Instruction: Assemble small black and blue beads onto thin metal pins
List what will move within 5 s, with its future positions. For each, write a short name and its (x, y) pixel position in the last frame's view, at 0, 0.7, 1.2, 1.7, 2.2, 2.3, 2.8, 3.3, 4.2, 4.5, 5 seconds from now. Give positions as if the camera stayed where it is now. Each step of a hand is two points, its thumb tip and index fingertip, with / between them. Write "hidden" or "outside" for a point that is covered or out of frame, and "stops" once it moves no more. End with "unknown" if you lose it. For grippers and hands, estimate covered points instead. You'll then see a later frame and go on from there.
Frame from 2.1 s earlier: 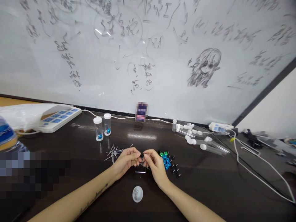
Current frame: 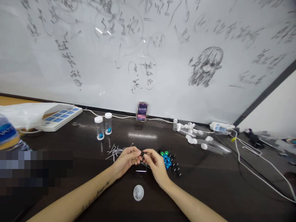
right hand: (145, 155)/(143, 153) (145, 155)/(143, 153) (145, 155)/(143, 153) (145, 155)/(143, 153) (145, 155)/(143, 153) (145, 155)/(143, 153) (145, 155)/(143, 153) (146, 155)/(143, 154) (148, 153)/(145, 156) (146, 156)/(144, 154) (145, 156)/(145, 160)

